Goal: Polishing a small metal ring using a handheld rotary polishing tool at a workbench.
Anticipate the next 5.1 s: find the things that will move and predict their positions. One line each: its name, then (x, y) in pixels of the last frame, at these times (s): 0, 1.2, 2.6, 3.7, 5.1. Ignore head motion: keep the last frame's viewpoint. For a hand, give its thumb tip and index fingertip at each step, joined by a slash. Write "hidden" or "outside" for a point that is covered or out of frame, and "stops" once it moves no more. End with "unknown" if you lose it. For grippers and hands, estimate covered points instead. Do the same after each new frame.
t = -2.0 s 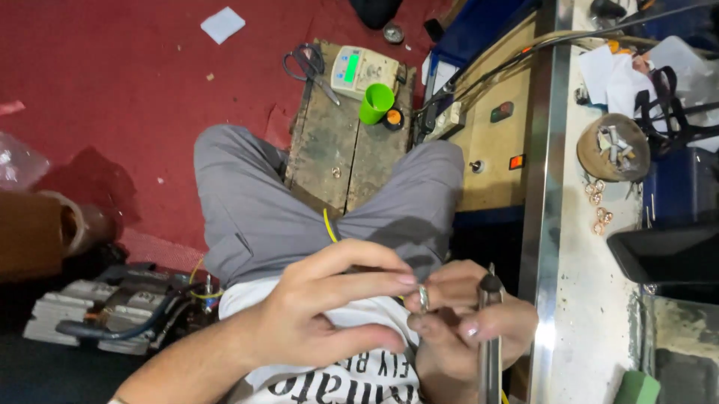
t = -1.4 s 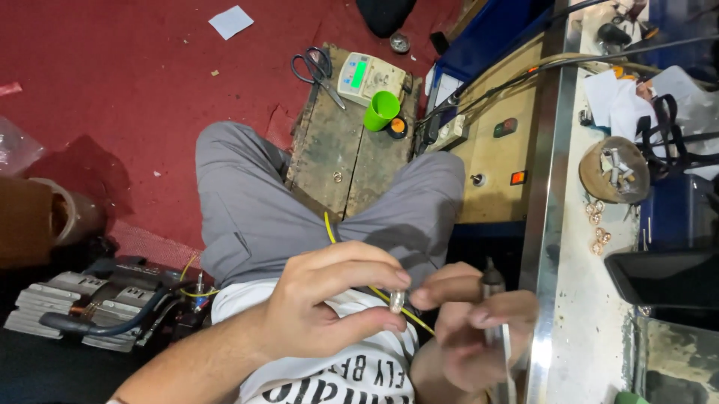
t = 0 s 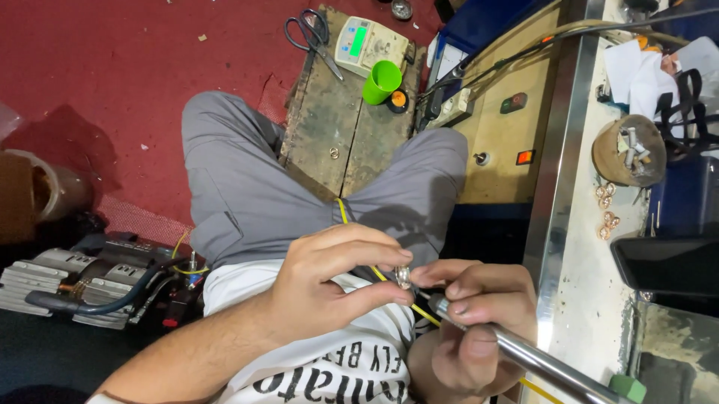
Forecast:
steel rotary polishing handpiece: (519, 351) (508, 351) (507, 345) (502, 338) (501, 341)
left hand: (410, 300)/(405, 260) (405, 294)/(401, 266) (399, 284)/(396, 264) (402, 283)/(392, 259) (404, 291)/(395, 261)
right hand: (486, 330)/(462, 311) (469, 323)/(443, 304) (466, 315)/(440, 300) (457, 310)/(435, 294) (456, 312)/(434, 298)

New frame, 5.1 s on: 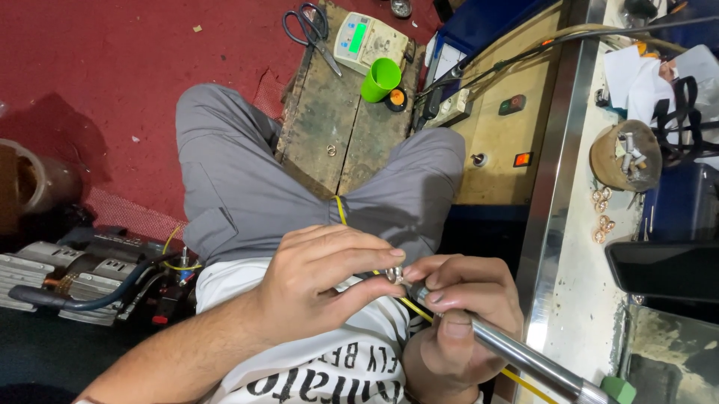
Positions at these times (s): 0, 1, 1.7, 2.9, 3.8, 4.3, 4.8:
left hand: (404, 293)/(396, 263) (402, 294)/(397, 270) (396, 285)/(398, 269) stops

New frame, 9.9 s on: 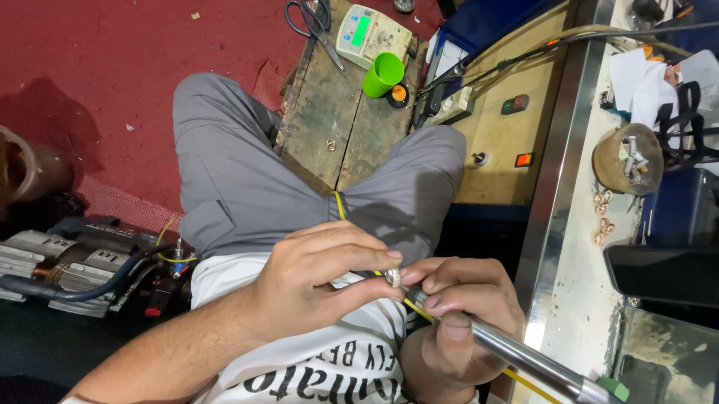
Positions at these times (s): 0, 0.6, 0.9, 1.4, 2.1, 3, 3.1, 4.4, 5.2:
small shiny metal ring: (392, 276) (388, 272) (389, 272) (390, 275) (385, 257) stops
left hand: (400, 297)/(392, 265) (399, 297)/(385, 262) (399, 299)/(384, 264) (400, 301)/(386, 264) (394, 278)/(393, 244) (391, 276)/(392, 243) (392, 279)/(391, 243) (392, 277)/(389, 248) (394, 279)/(384, 252)
right hand: (459, 316)/(432, 306) (455, 318)/(430, 303) (456, 308)/(430, 303) (457, 313)/(431, 305) (480, 307)/(497, 297) (477, 322)/(451, 302) (475, 320)/(450, 301) (469, 316)/(442, 297) (465, 314)/(439, 297)

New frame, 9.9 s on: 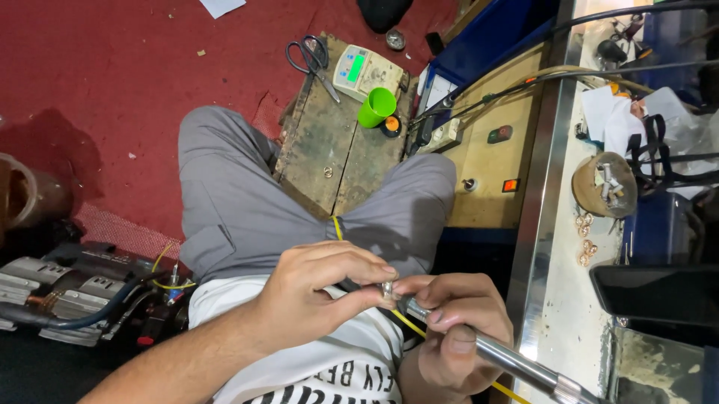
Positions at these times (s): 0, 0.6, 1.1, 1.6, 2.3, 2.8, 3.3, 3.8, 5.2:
small shiny metal ring: (388, 290) (387, 290) (384, 288) (381, 287) (378, 282) (376, 277) (384, 281) stops
left hand: (389, 301)/(385, 281) (391, 297)/(388, 278) (389, 299)/(387, 278) (390, 305)/(382, 278) (391, 303)/(381, 270) stops
right hand: (466, 331)/(434, 321) (468, 332)/(435, 320) (471, 337)/(436, 320) (460, 329)/(430, 322) (455, 330)/(428, 320) (450, 325)/(425, 319) (457, 329)/(429, 318) stops

